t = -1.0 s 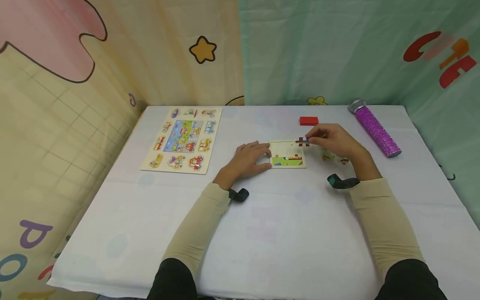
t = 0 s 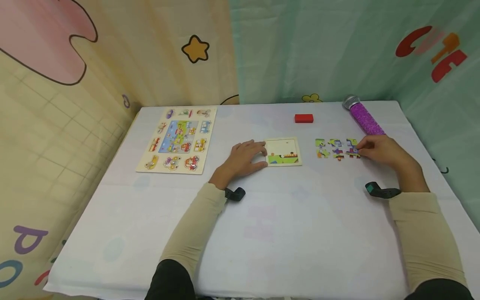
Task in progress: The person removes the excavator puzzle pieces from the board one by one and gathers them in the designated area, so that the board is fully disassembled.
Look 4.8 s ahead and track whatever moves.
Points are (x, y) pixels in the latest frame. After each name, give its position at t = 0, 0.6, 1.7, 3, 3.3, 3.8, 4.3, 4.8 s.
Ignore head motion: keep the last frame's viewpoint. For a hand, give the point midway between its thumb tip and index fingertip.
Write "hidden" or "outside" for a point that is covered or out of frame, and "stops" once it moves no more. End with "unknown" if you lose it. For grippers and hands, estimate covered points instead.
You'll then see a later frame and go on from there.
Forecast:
green and blue corner jigsaw piece: (273, 159) (273, 159) (273, 159) (273, 158) (274, 158) (273, 157) (279, 154) (325, 150)
right hand: (358, 150) (359, 151) (348, 149) (274, 159) (273, 159) (274, 155) (281, 150) (328, 151)

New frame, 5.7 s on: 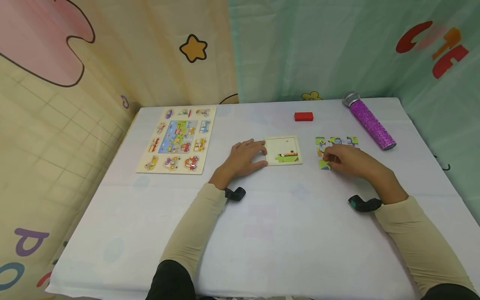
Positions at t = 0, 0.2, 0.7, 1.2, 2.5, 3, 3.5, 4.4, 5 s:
right hand: (326, 164) (326, 164) (327, 163) (328, 163) (286, 159) (286, 159) (287, 158) (288, 158) (289, 153)

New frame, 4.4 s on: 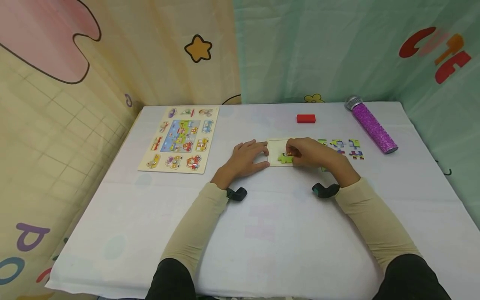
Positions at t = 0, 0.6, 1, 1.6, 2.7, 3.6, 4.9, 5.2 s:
green edge jigsaw piece: (286, 158) (287, 155) (287, 154) (340, 161) (343, 167) stops
right hand: (289, 159) (291, 154) (292, 153) (344, 161) (350, 169) (342, 159) (291, 158) (292, 158)

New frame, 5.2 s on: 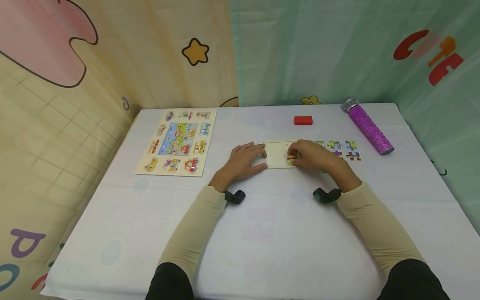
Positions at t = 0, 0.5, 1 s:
green and red corner jigsaw piece: (292, 159) (293, 158) (339, 157)
right hand: (289, 159) (293, 155) (339, 152)

